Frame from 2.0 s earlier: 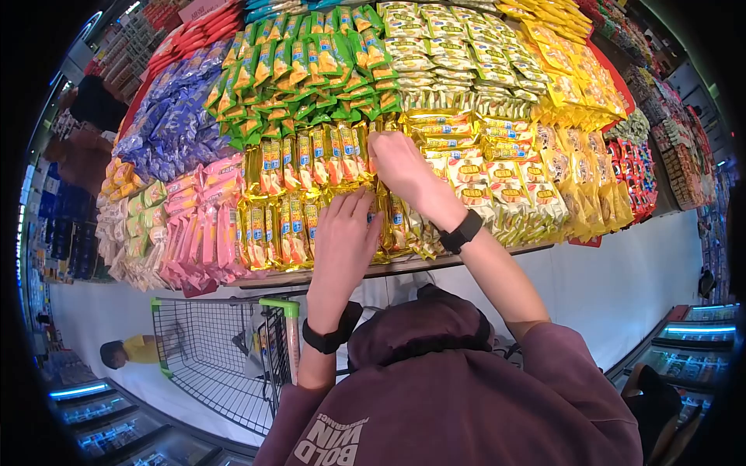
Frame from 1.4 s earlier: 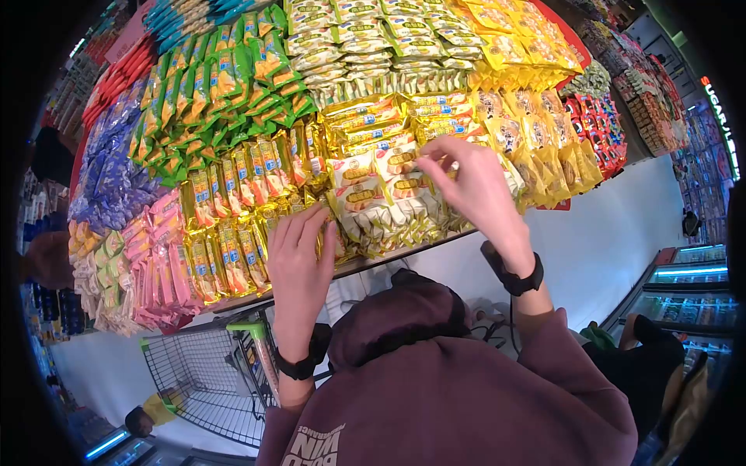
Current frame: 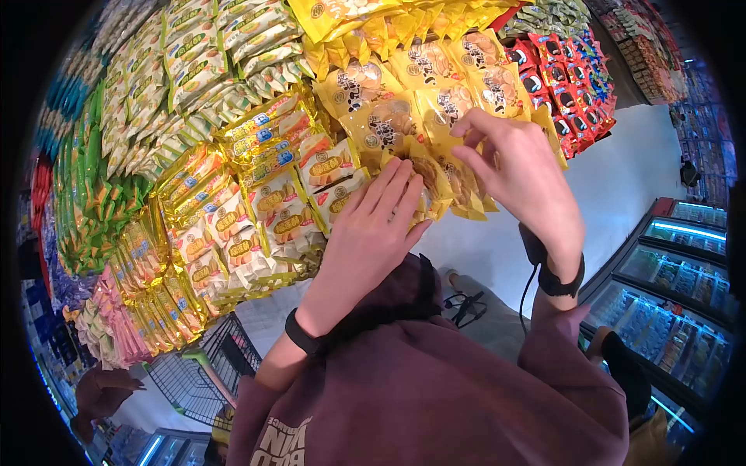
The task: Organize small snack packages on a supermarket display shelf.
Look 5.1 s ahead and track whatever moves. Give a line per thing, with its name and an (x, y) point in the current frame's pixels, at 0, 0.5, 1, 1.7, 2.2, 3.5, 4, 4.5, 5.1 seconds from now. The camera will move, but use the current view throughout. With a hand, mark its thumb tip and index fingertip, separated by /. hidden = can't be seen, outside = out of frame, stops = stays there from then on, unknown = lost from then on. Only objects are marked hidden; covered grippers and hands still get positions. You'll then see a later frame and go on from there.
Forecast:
left hand: (421, 222)/(416, 179) (444, 222)/(438, 169) (443, 236)/(444, 167) (395, 205)/(391, 188) (406, 212)/(395, 165) (405, 215)/(410, 150) (391, 163)/(397, 155) (398, 148)/(398, 143) (399, 153)/(399, 146)
right hand: (464, 156)/(468, 141) (477, 221)/(463, 157) (466, 208)/(463, 157) (418, 206)/(418, 162) (429, 194)/(424, 149) (415, 202)/(413, 172) (419, 213)/(420, 190) (424, 201)/(420, 175) (426, 207)/(418, 178)

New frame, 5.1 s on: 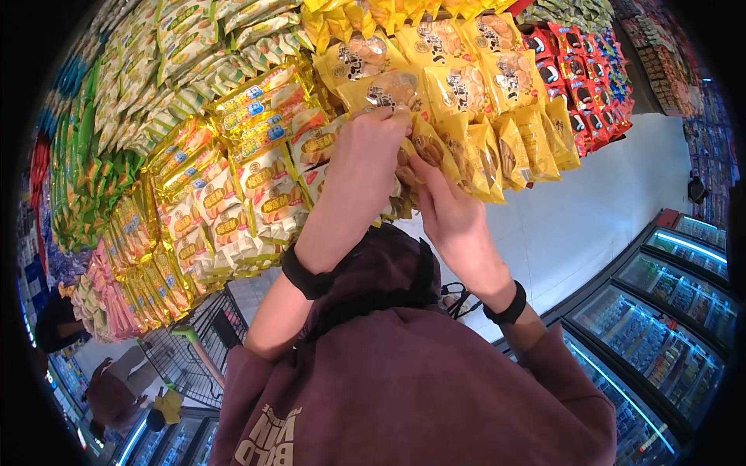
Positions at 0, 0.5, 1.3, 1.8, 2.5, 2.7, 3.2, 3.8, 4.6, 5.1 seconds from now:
left hand: (399, 134)/(400, 126) (423, 194)/(427, 143) (438, 208)/(432, 160) (444, 220)/(443, 147) (462, 233)/(468, 164) (465, 233)/(466, 163) (464, 231)/(465, 160) (462, 231)/(464, 161) (355, 288)/(353, 279) (223, 365)/(216, 361)
right hand: (425, 193)/(417, 161) (460, 187)/(468, 152) (436, 161)/(448, 129) (513, 176)/(521, 144) (527, 155)/(535, 117) (510, 152)/(518, 115) (549, 136)/(538, 111) (571, 128)/(555, 111) (318, 312)/(296, 260) (191, 387)/(181, 357)

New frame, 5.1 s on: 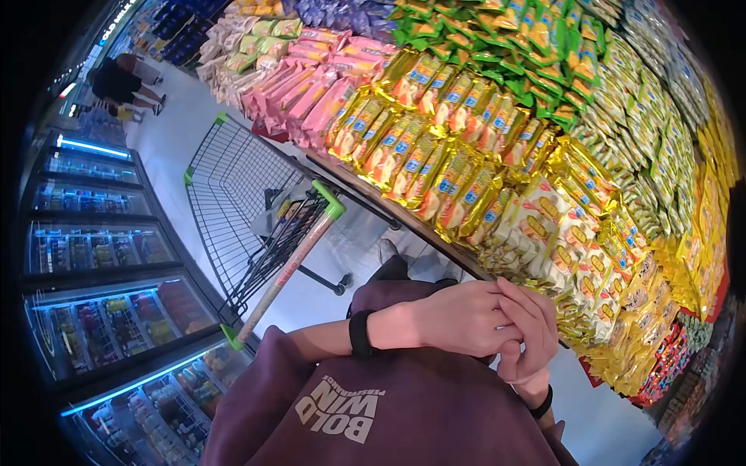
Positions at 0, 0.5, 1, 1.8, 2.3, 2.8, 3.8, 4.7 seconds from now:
yellow pancake snack packet: hidden hidden hidden (277, 208) (299, 209) (294, 209) (234, 178) (273, 198)
left hand: (502, 338)/(507, 331) (249, 206)/(248, 209) (275, 221)/(269, 218) (289, 216)/(289, 218) (301, 221)/(302, 220) (299, 220)/(293, 217) (193, 208)/(225, 194) (278, 201)/(275, 183)
right hand: (502, 339)/(501, 297) (297, 245)/(294, 226) (290, 248)/(298, 236) (272, 239)/(268, 228) (276, 236)/(274, 220) (274, 232)/(275, 218) (260, 201)/(270, 183) (280, 178)/(287, 177)

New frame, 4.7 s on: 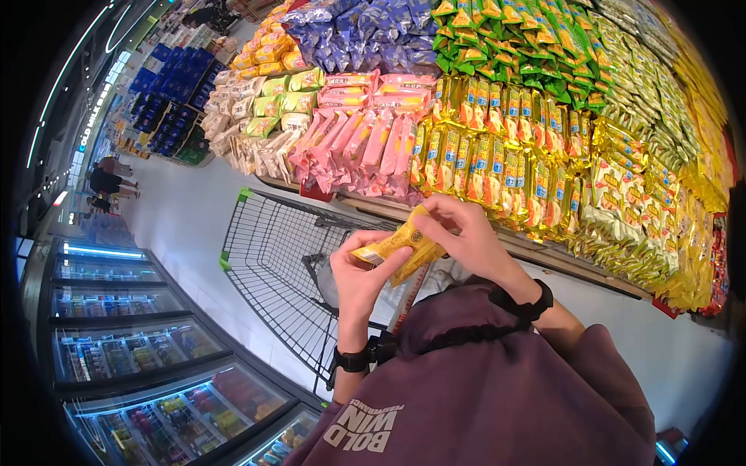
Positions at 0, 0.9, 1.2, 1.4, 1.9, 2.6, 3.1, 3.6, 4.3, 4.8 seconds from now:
yellow pancake snack packet: (400, 247) (420, 230) (419, 225) (423, 220) (418, 219) (436, 217) (444, 205) (445, 208) (446, 249) (430, 218)
left hand: (403, 249)/(390, 233) (369, 219)/(369, 225) (381, 221)/(379, 216) (400, 229)/(398, 216) (410, 247)/(398, 223) (420, 246)/(428, 226) (388, 226)/(400, 209) (427, 237)/(415, 213) (431, 251)/(423, 228) (428, 246)/(410, 218)
right hand: (415, 221)/(413, 220) (454, 192)/(451, 192) (451, 205)/(447, 211) (456, 196)/(452, 202) (453, 194)/(454, 199) (444, 238)/(442, 206) (456, 226)/(458, 186) (455, 233)/(457, 193) (450, 249)/(444, 228) (446, 239)/(460, 190)

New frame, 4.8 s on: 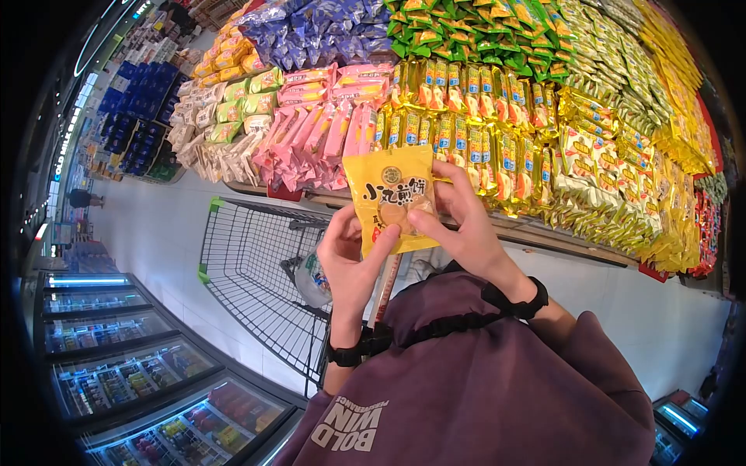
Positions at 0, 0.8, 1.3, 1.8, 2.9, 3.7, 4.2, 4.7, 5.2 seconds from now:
yellow pancake snack packet: (394, 199) (417, 191) (425, 186) (416, 198) (414, 180) (423, 181) (407, 213) (396, 243) (483, 159)
left hand: (394, 228)/(373, 202) (411, 231)/(406, 201) (407, 218)/(385, 189) (421, 218)/(401, 198) (393, 211)/(369, 188) (394, 208)/(383, 183) (387, 217)/(380, 200) (389, 233)/(370, 210) (459, 195)/(451, 182)
right hand: (412, 219)/(422, 168) (432, 210)/(412, 190) (430, 212)/(427, 174) (422, 205)/(426, 155) (437, 185)/(425, 158) (426, 207)/(428, 160) (418, 220)/(414, 194) (404, 237)/(401, 219) (501, 189)/(497, 160)

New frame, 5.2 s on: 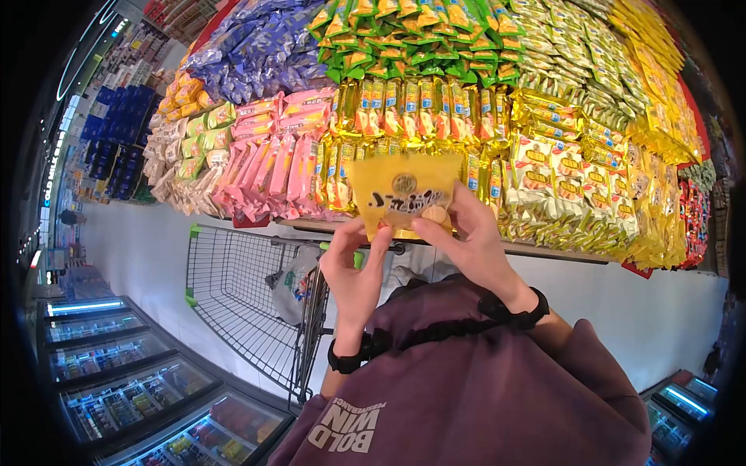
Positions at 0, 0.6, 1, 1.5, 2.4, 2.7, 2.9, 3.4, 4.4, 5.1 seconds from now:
yellow pancake snack packet: (403, 195) (501, 174) (532, 183) (578, 185) (567, 181) (576, 198) (590, 209) (628, 200) (658, 180) (659, 178)
left hand: (384, 232)/(376, 220) (492, 202)/(484, 189) (524, 202)/(515, 192) (572, 207)/(561, 192) (562, 219)/(558, 208) (543, 185)/(539, 170) (564, 183)/(564, 183) (612, 174)/(611, 190) (654, 167)/(648, 145) (651, 193)/(661, 171)
right hand: (418, 229)/(415, 197) (522, 204)/(516, 187) (566, 191)/(547, 199) (607, 199)/(592, 206) (592, 197)/(594, 176) (593, 201)/(594, 180) (610, 210)/(609, 192) (645, 200)/(640, 205) (670, 186)/(666, 172) (664, 185)/(666, 173)

